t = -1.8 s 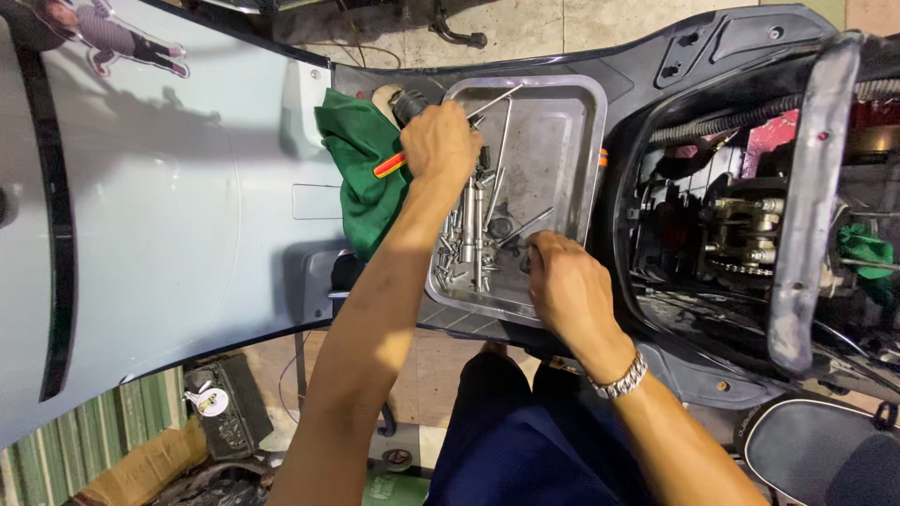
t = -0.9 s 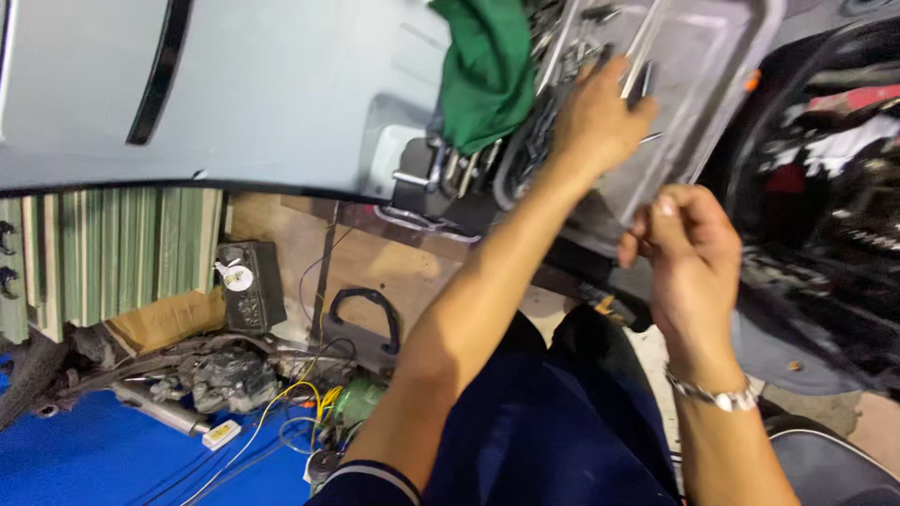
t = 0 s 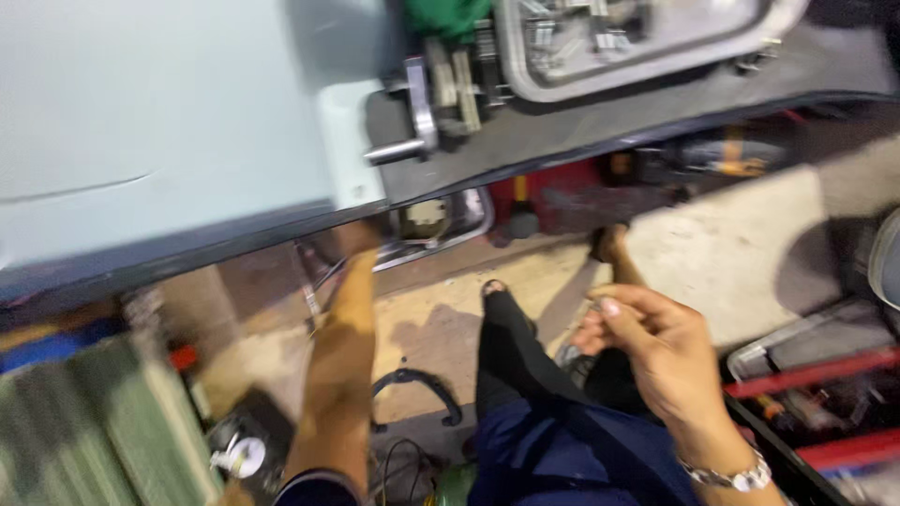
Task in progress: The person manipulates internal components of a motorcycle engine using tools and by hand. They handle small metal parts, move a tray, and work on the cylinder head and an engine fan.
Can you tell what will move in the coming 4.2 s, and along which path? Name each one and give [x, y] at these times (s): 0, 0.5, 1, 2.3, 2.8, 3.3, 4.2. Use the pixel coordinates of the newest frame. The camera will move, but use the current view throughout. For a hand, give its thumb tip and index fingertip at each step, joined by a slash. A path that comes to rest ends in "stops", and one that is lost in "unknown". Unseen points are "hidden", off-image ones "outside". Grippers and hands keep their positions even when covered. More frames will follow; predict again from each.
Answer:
steel tray holding an engine cover: [426, 225] [515, 260] [515, 260] hidden hidden hidden hidden
small metal nut: hidden [568, 332] outside [745, 75] [734, 69] [726, 74] [711, 82]
left hand: [373, 203]/[361, 195] [558, 326]/[564, 314] [850, 298]/[855, 246] [749, 74]/[739, 62] [744, 53]/[718, 80] [711, 48]/[680, 103] [717, 79]/[700, 80]
right hand: [618, 301]/[601, 294] [647, 355]/[631, 344] outside [792, 182]/[775, 221] [780, 180]/[760, 223] [792, 174]/[757, 214] [803, 165]/[771, 203]

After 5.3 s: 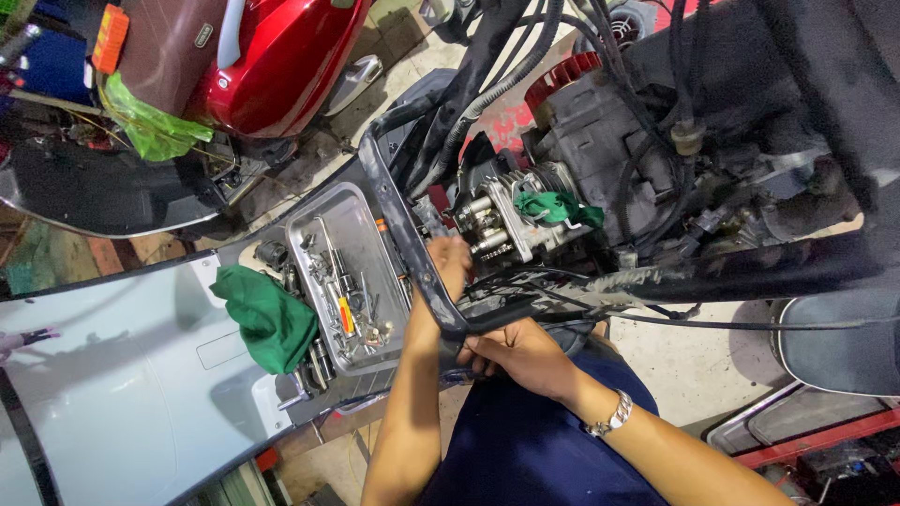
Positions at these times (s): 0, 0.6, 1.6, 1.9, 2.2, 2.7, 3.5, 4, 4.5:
left hand: [459, 240]/[466, 246] [475, 252]/[471, 249] [474, 241]/[474, 261] [466, 245]/[461, 239] [479, 249]/[476, 249] [480, 250]/[476, 246] [482, 243]/[481, 256] [461, 309]/[451, 286] outside/[372, 475]
right hand: [472, 340]/[464, 360] [472, 341]/[464, 362] [474, 341]/[469, 363] [474, 342]/[470, 361] [472, 342]/[467, 361] [474, 341]/[470, 361] [476, 347]/[473, 367] [478, 343]/[471, 352] [427, 487]/[381, 455]

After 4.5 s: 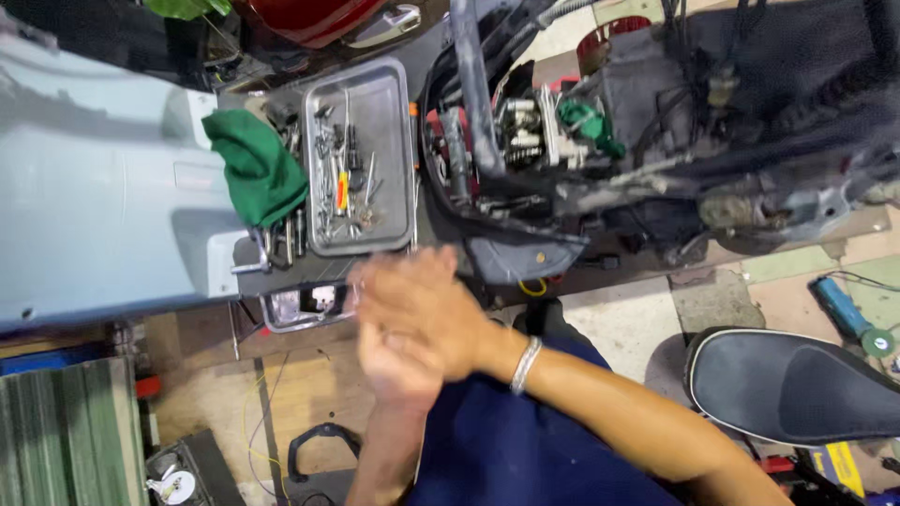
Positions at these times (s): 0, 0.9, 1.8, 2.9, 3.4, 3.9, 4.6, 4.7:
red engine cooling fan: [612, 39] [612, 39] [612, 39] [612, 39] [612, 39] [612, 39] [612, 39] [254, 304]
small dark metal fastener: hidden hidden hidden [866, 27] [563, 128] [429, 201] hidden hidden
left hand: [360, 381]/[328, 325] [484, 343]/[477, 354] outside [892, 14]/[868, 16] [569, 110]/[559, 115] [411, 191]/[402, 197] [418, 238]/[415, 239] [419, 247]/[415, 248]
right hand: [390, 339]/[354, 293] [517, 355]/[501, 362] outside outside [628, 37]/[615, 43] [409, 166]/[383, 168] [295, 291]/[244, 280] [287, 300]/[238, 292]

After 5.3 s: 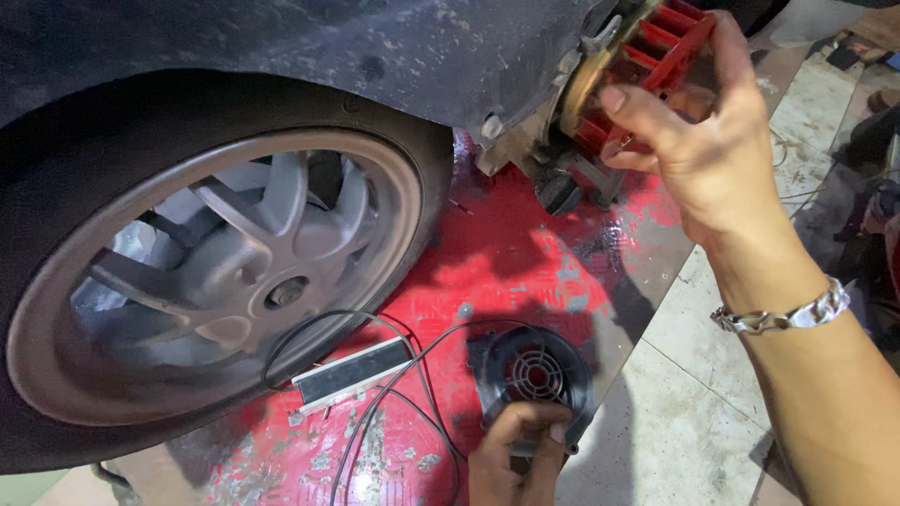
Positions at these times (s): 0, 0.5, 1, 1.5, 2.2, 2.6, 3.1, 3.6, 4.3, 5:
red engine cooling fan: [641, 77] [771, 97] [711, 82] [697, 73] [595, 43] [595, 43] hidden hidden hidden hidden
left hand: [557, 429]/[560, 422] [580, 424]/[583, 414] [556, 423]/[559, 411] [580, 457]/[583, 443] [633, 434]/[637, 421] outside unknown
right hand: [614, 97]/[669, 11] [663, 132]/[773, 8] [620, 120]/[722, 3] [605, 140]/[691, 18] [792, 128]/outside outside unknown

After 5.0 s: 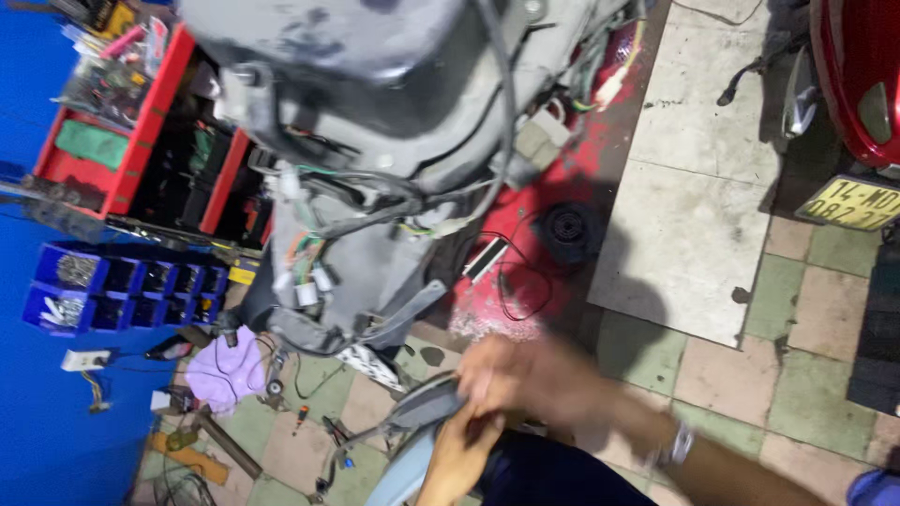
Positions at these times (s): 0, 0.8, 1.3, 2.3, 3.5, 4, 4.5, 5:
red engine cooling fan: hidden hidden [507, 269] [329, 354] outside outside outside [450, 71]
left hand: [474, 419]/[473, 406] [529, 260]/[519, 271] [510, 286]/[496, 286] [344, 348]/[335, 352] outside outside [404, 7]/outside [476, 110]/[489, 98]
right hand: [484, 393]/[473, 394] [568, 260]/[564, 259] [515, 276]/[513, 274] [324, 368]/[331, 364] outside outside outside/[391, 0] [467, 86]/[467, 88]

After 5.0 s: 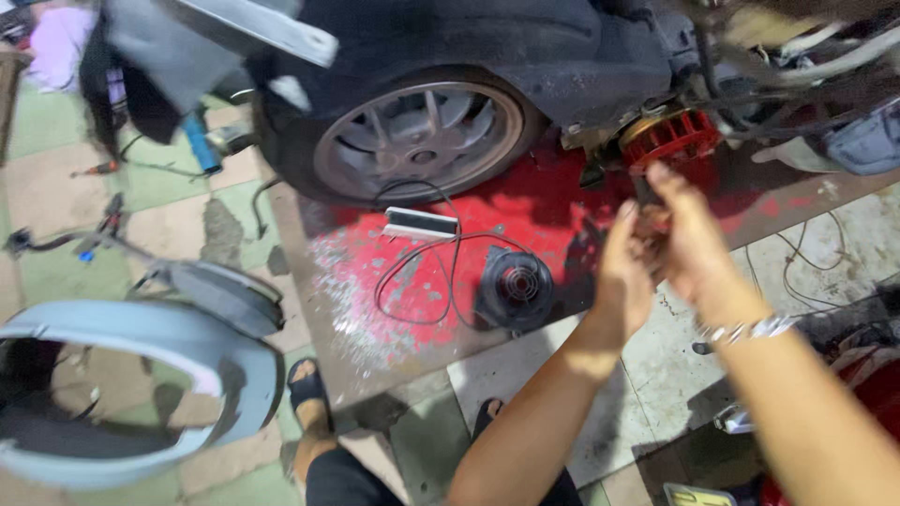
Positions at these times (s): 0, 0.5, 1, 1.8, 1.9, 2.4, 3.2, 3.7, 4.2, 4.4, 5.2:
left hand: [625, 210]/[652, 222] [332, 460]/[351, 452] [218, 479]/[235, 472] [304, 374]/[313, 382] [329, 375]/[335, 386] [420, 398]/[416, 409] [532, 427]/[524, 434] [550, 494]/[541, 496] outside outside outside
right hand: [659, 176]/[653, 180] [410, 442]/[402, 431] [104, 432]/[120, 386] [370, 394]/[390, 381] [400, 428]/[418, 416] [472, 484]/[480, 482] outside outside outside outside outside

